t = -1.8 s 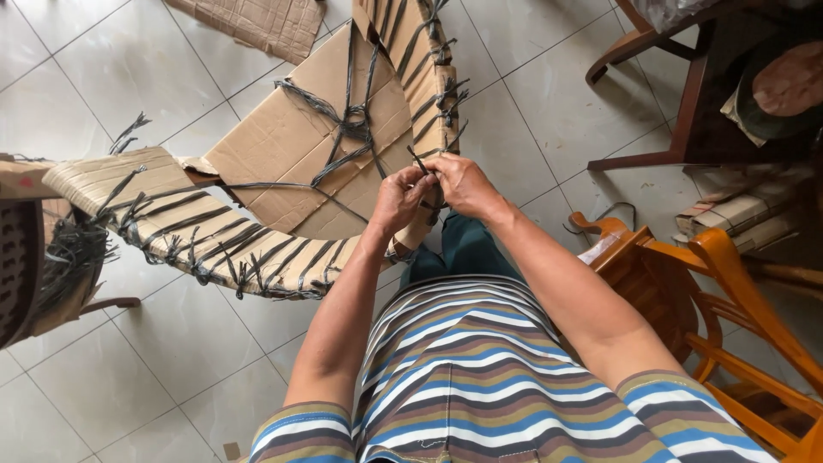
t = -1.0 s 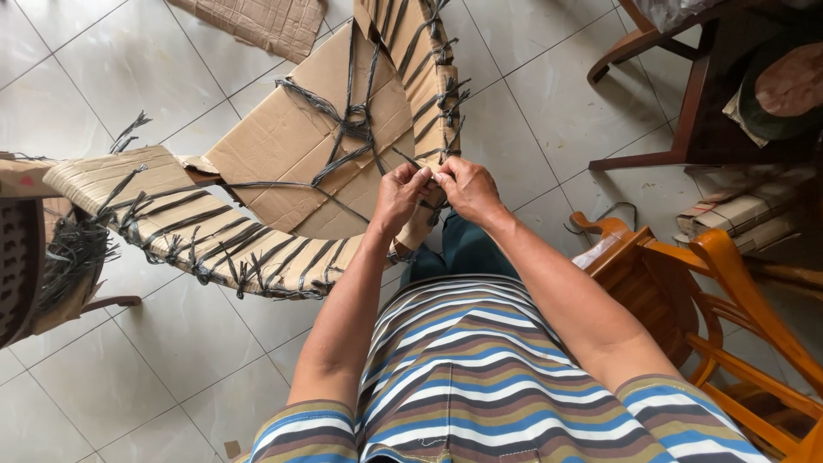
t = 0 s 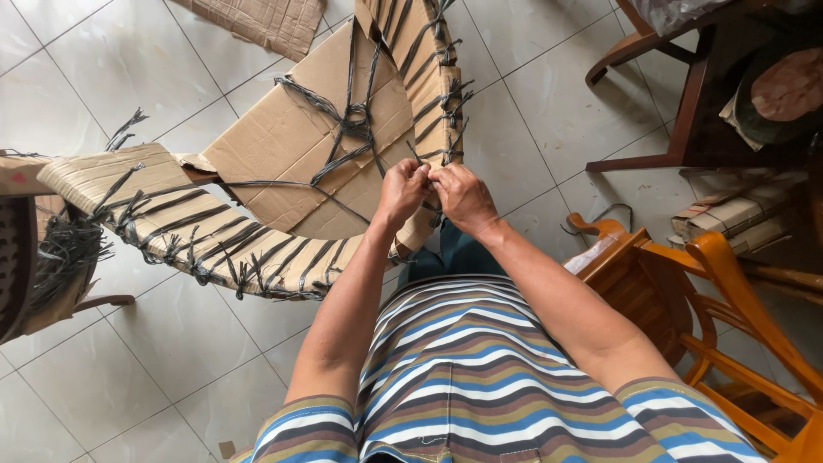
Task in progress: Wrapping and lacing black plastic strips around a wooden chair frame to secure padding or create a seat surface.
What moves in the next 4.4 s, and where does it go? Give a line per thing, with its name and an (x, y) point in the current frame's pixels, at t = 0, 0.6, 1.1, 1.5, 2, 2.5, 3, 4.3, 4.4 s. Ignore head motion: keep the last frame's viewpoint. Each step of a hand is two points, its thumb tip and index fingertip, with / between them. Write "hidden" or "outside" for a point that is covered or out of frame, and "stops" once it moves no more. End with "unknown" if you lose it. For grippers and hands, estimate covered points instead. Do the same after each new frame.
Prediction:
black plastic strip: (428, 174) (430, 174) (434, 179) (434, 182) (436, 186) (442, 188) (438, 181) stops
left hand: (427, 166)/(430, 170) (425, 187)/(416, 150) (428, 185)/(430, 182) (435, 188)/(431, 183) (425, 194)/(422, 196) (425, 193)/(418, 194) (419, 243)/(402, 219) stops
right hand: (434, 182)/(429, 179) (440, 180)/(438, 178) (437, 181)/(433, 184) (438, 179)/(435, 182) (447, 180)/(450, 183) (456, 179)/(461, 190) (524, 220)/(522, 224) (488, 179)/(484, 185) (485, 173)/(480, 178)

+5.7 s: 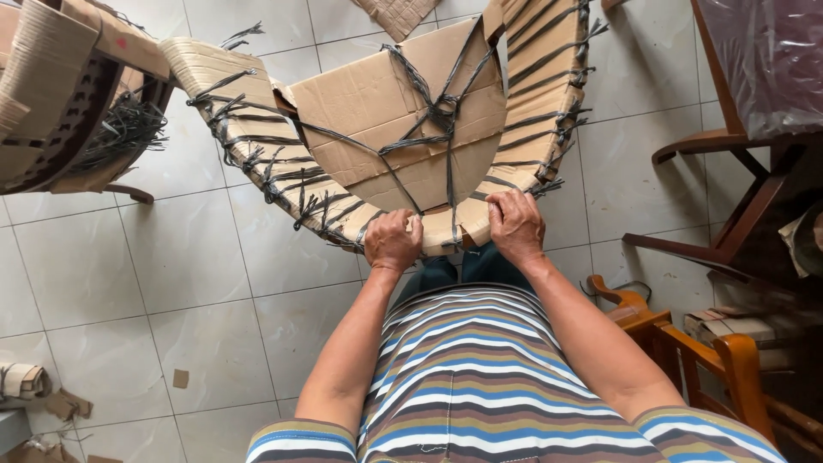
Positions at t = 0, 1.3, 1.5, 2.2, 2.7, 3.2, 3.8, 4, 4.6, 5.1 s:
cardboard-wrapped chair with many black ties: (405, 150) (416, 144) (417, 144) (433, 145) (420, 141) stops
left hand: (417, 220)/(411, 216) (414, 220)/(409, 215) (412, 220)/(407, 214) (375, 242)/(379, 230) (226, 334)/(231, 331) (215, 347)/(222, 343) outside outside outside outside
right hand: (491, 204)/(489, 203) (493, 208)/(490, 204) (492, 211)/(489, 208) (491, 208)/(488, 201) (318, 203)/(314, 196) (259, 175)/(252, 167) (107, 46)/(89, 38) outside (66, 71)/(68, 76) (127, 113)/(133, 113)

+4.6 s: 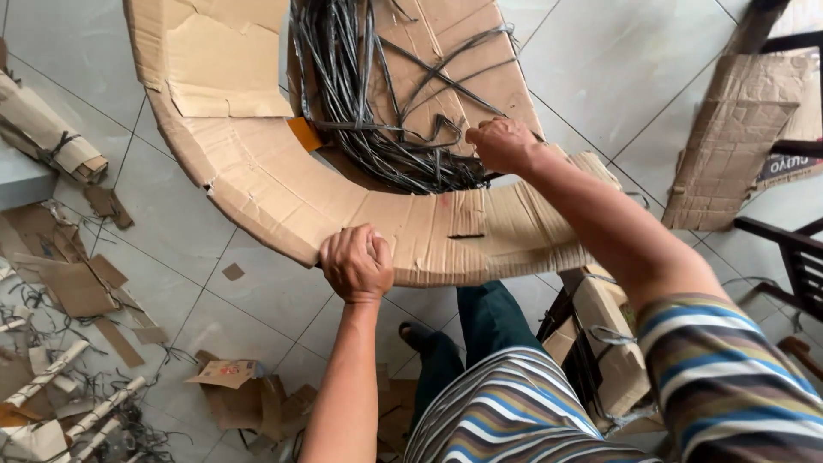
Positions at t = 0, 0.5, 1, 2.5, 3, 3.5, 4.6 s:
black plastic strip: hidden (416, 144) (433, 183) outside outside outside outside
left hand: (375, 235)/(375, 235) (375, 238)/(374, 229) (374, 239)/(375, 230) (549, 445)/(543, 448) outside outside outside
right hand: (481, 152)/(474, 148) (455, 161)/(456, 158) (442, 212)/(448, 217) outside outside outside outside

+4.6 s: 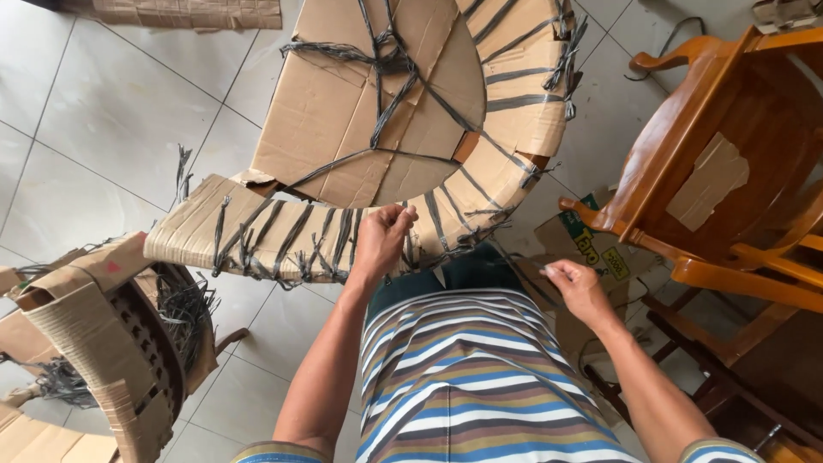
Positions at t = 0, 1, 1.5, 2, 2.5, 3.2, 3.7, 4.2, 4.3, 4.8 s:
black plastic strip: (476, 238) (445, 224) (455, 222) (496, 232) (500, 221) (506, 222) (504, 239) (515, 237) (520, 234) (532, 227)
left hand: (413, 211)/(416, 221) (448, 176)/(447, 186) (450, 161)/(455, 172) (490, 212)/(488, 216) (497, 232)/(488, 238) (504, 230)/(492, 246) (504, 226)/(495, 241) (518, 224)/(500, 238) (518, 223)/(496, 235) (518, 229)/(498, 239)
right hand: (547, 269)/(541, 270) (479, 222)/(482, 211) (505, 236)/(495, 239) (520, 254)/(516, 257) (510, 226)/(512, 228) (519, 228)/(516, 237) (521, 240)/(513, 248) (535, 236)/(531, 247) (542, 234)/(537, 246) (563, 228)/(554, 238)

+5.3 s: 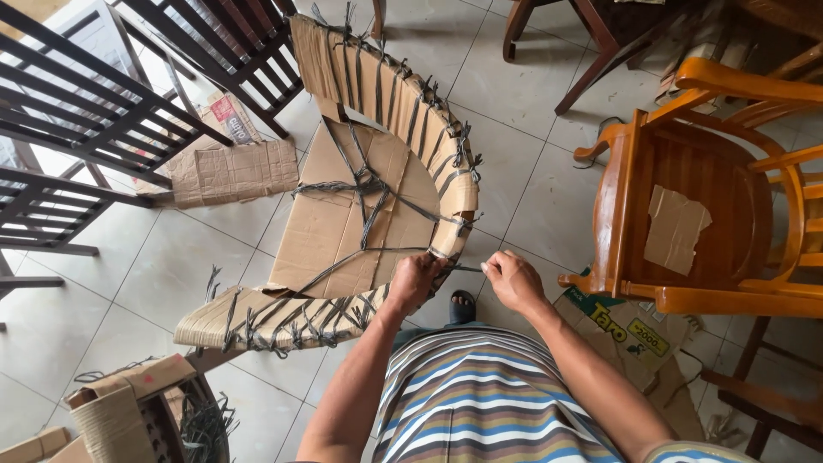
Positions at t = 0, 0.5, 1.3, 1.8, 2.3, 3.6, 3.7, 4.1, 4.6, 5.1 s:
black plastic strip: (463, 268) (442, 262) (445, 259) (444, 264) (437, 259) (447, 273) (449, 274) (454, 267) (440, 259) (440, 258)
left hand: (442, 264)/(439, 277) (438, 261)/(435, 272) (444, 253)/(438, 266) (444, 248)/(441, 264) (440, 248)/(438, 257) (427, 269)/(426, 275) (436, 267)/(437, 271) (452, 272)/(455, 267) (449, 269)/(449, 272) (447, 264)/(444, 268)
right hand: (488, 268)/(490, 271) (449, 270)/(445, 246) (451, 268)/(455, 268) (450, 273)/(448, 260) (440, 274)/(442, 273) (474, 281)/(474, 289) (481, 283)/(481, 291) (470, 265)/(474, 277) (450, 259)/(438, 254) (453, 262)/(444, 263)

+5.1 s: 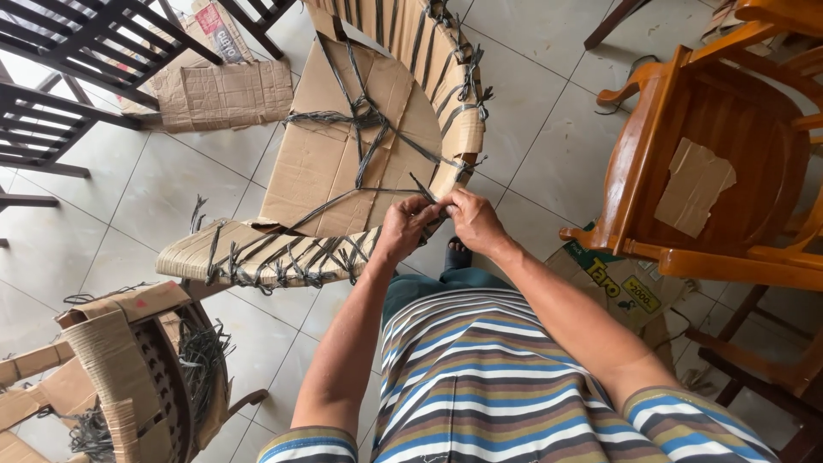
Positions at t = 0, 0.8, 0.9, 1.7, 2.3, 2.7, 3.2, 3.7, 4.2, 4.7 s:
left hand: (441, 209)/(437, 213) (433, 210)/(426, 190) (434, 214)/(423, 190) (433, 216)/(425, 192) (430, 209)/(430, 210) (434, 217)/(433, 210) (426, 214)/(425, 214) (421, 216)/(418, 216) (418, 241)/(415, 224) (397, 293)/(399, 282)
right hand: (448, 208)/(438, 208) (437, 204)/(442, 206) (435, 204)/(442, 205) (438, 210)/(434, 204) (438, 210)/(436, 210) (438, 208)/(434, 210) (446, 210)/(447, 212) (454, 214)/(457, 217) (473, 220)/(470, 219) (470, 227)/(465, 224)

